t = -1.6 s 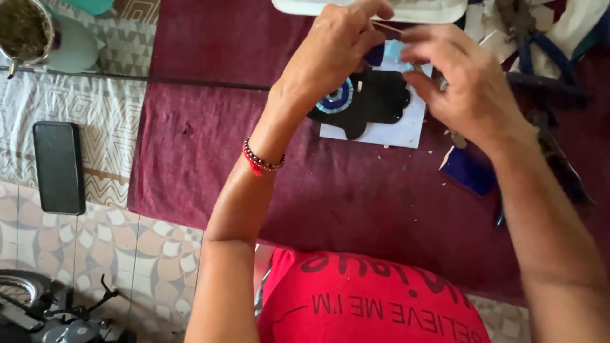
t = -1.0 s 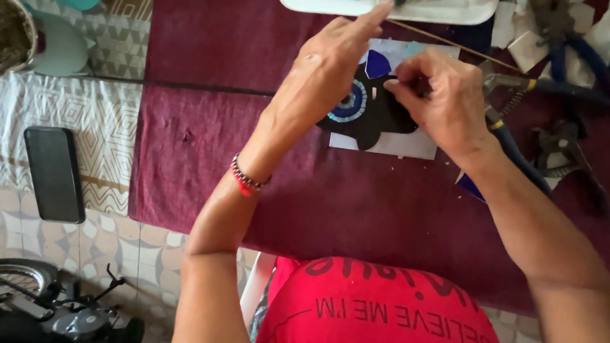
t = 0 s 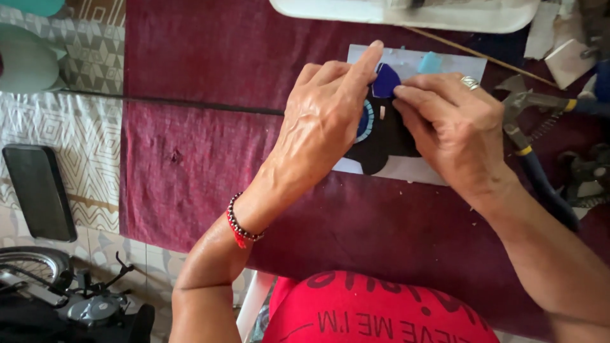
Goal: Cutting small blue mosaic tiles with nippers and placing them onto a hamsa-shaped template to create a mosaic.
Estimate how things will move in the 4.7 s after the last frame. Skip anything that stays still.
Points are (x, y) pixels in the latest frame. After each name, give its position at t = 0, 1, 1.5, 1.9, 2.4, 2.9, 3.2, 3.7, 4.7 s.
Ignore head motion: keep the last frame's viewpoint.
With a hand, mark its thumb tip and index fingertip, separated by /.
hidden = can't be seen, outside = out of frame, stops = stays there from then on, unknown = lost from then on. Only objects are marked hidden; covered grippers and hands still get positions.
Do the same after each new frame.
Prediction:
small dark blue tile piece: (385, 82) (387, 81) (388, 81) (388, 81) (388, 81) (388, 81) (388, 81) (388, 81) (398, 86)
left hand: (352, 86)/(375, 46) (344, 86)/(370, 41) (328, 96)/(369, 38) (344, 88)/(372, 41) (331, 98)/(374, 43) (327, 96)/(369, 41) (327, 95)/(370, 42) (326, 99)/(370, 40) (387, 93)/(403, 77)
right hand: (396, 93)/(397, 91) (409, 94)/(406, 84) (432, 96)/(438, 82) (416, 99)/(434, 84) (434, 98)/(432, 82) (426, 98)/(429, 83) (427, 96)/(429, 83) (416, 101)/(424, 82) (529, 185)/(601, 98)

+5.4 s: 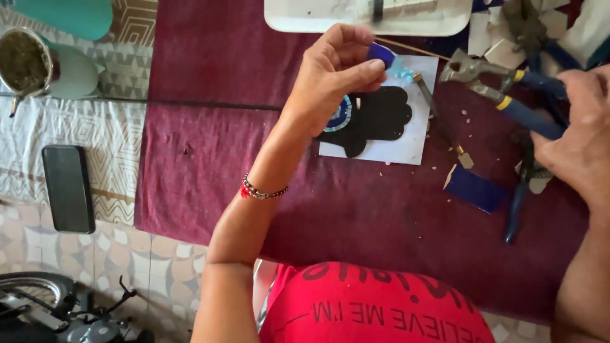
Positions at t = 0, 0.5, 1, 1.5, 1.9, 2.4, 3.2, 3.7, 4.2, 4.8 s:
small dark blue tile piece: (381, 56) (395, 75) (403, 83) (404, 83) (403, 82) (401, 82) (397, 81) (356, 72) (359, 81) (354, 76)
tile nippers with blue and yellow handles: (501, 85) (466, 95) (462, 99) (464, 100) (465, 100) (459, 100) (459, 97) (493, 87) (477, 94) (477, 94)
left hand: (379, 65)/(371, 43) (391, 80)/(398, 60) (401, 87)/(411, 66) (400, 87)/(412, 67) (400, 86)/(414, 61) (403, 79)/(422, 56) (394, 66)/(419, 61) (352, 70)/(367, 61) (361, 64)/(364, 61) (329, 85)/(331, 39)
right hand: (537, 114)/(561, 87) (466, 129)/(511, 68) (472, 131)/(499, 72) (475, 129)/(502, 85) (475, 121)/(504, 96) (461, 126)/(504, 92) (454, 120)/(510, 106) (497, 122)/(554, 78) (477, 159)/(553, 67) (364, 94)/(390, 72)

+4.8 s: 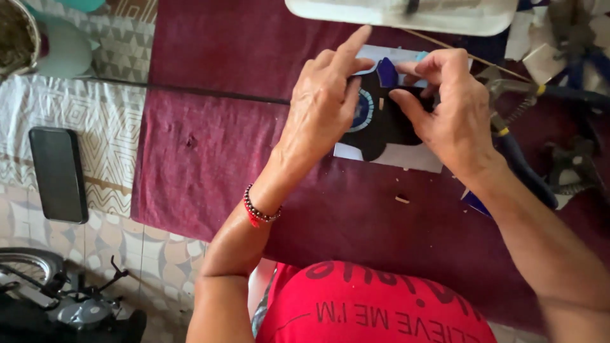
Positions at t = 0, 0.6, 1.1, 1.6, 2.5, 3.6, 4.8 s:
rectangular blue tile with beige back: (476, 202) (476, 202) (476, 202) (476, 202) (476, 202) (486, 200) (423, 193)
left hand: (354, 80)/(363, 29) (359, 86)/(371, 39) (357, 82)/(371, 41) (350, 78)/(364, 34) (403, 109)/(435, 92) (388, 101)/(413, 90) (416, 237)/(433, 230)
right hand: (393, 93)/(426, 72) (394, 86)/(417, 71) (401, 88)/(419, 72) (415, 83)/(422, 73) (457, 130)/(452, 117) (469, 219)/(490, 172) (455, 157)/(434, 151)

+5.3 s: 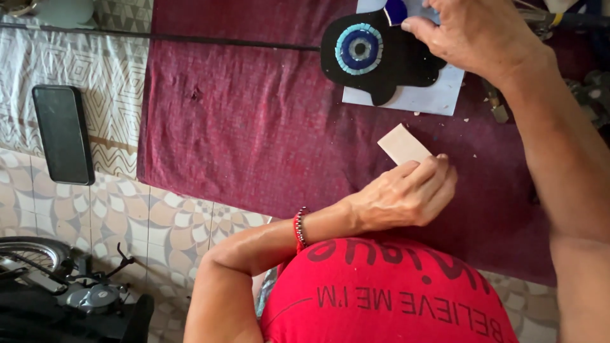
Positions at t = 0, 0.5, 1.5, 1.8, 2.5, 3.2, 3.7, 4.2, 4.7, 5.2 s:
small dark blue tile piece: (396, 11) (395, 49) (392, 132) (390, 138) (390, 143) stops
rectangular blue tile with beige back: (407, 149) (403, 140) stops
left hand: (446, 173)/(449, 168) (446, 140)/(447, 152) (375, 145)/(378, 121) (375, 146)/(376, 121) (377, 149)/(376, 122) (377, 152)/(377, 121) (383, 150)/(380, 122) stops

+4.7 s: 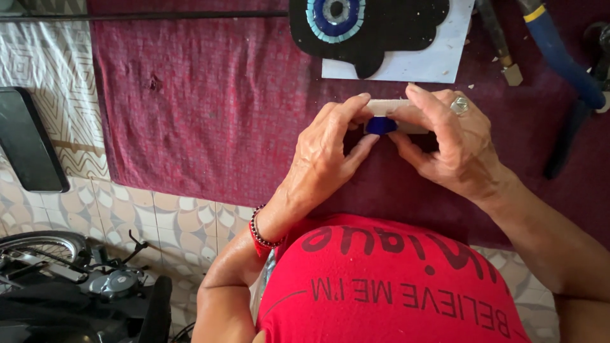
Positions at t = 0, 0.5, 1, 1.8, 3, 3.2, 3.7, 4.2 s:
small dark blue tile piece: (381, 125) (381, 125) (381, 125) (383, 127) (428, 43) (435, 27) outside outside
tile nippers with blue and yellow handles: (536, 14) (536, 14) (536, 14) (536, 14) (536, 14) (536, 14) outside (518, 3)
rectangular blue tile with beige back: (396, 115) (397, 116) (398, 117) (400, 120) (457, 27) (466, 3) outside outside
left hand: (373, 132)/(365, 98) (372, 132)/(366, 98) (374, 133)/(370, 102) (372, 133)/(375, 96) (437, 45)/(428, 18) (436, 25)/(426, 6) outside outside
right hand: (394, 122)/(413, 92) (394, 123)/(413, 91) (394, 123)/(414, 92) (388, 130)/(419, 80) (542, 70)/outside (551, 83)/outside (591, 25)/outside (467, 84)/(466, 57)

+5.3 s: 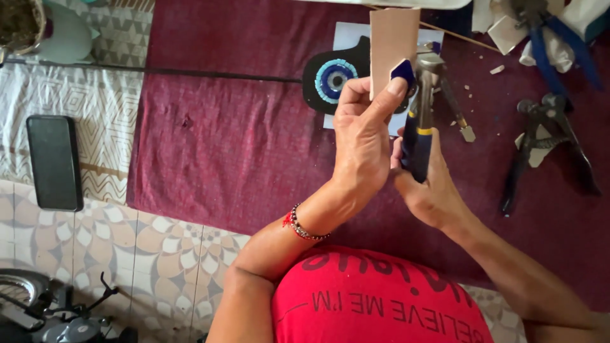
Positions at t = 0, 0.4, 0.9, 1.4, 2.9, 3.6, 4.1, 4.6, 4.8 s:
small dark blue tile piece: (403, 74) (400, 73) (400, 75) (401, 77) (402, 79) (415, 84) (434, 101) (442, 104) (447, 104)
tile nippers with blue and yellow handles: (421, 114) (418, 112) (416, 116) (417, 118) (417, 121) (422, 130) (432, 144) (440, 141) (453, 148)
rectangular blue tile with beige back: (394, 52) (390, 52) (392, 52) (395, 56) (397, 58) (412, 61) (433, 77) (424, 101) (430, 101)
left hand: (399, 83)/(383, 81) (397, 82)/(381, 85) (398, 84)/(381, 86) (400, 86)/(382, 89) (402, 87)/(384, 90) (411, 94)/(392, 97) (433, 108)/(412, 109) (442, 113)/(422, 113) (444, 113)/(424, 113)
right hand: (396, 169)/(400, 136) (401, 170)/(403, 136) (400, 164)/(400, 149) (398, 169)/(399, 147) (395, 176)/(393, 150) (388, 176)/(391, 159) (385, 183)/(383, 186) (389, 178)/(396, 198) (395, 184)/(401, 195)

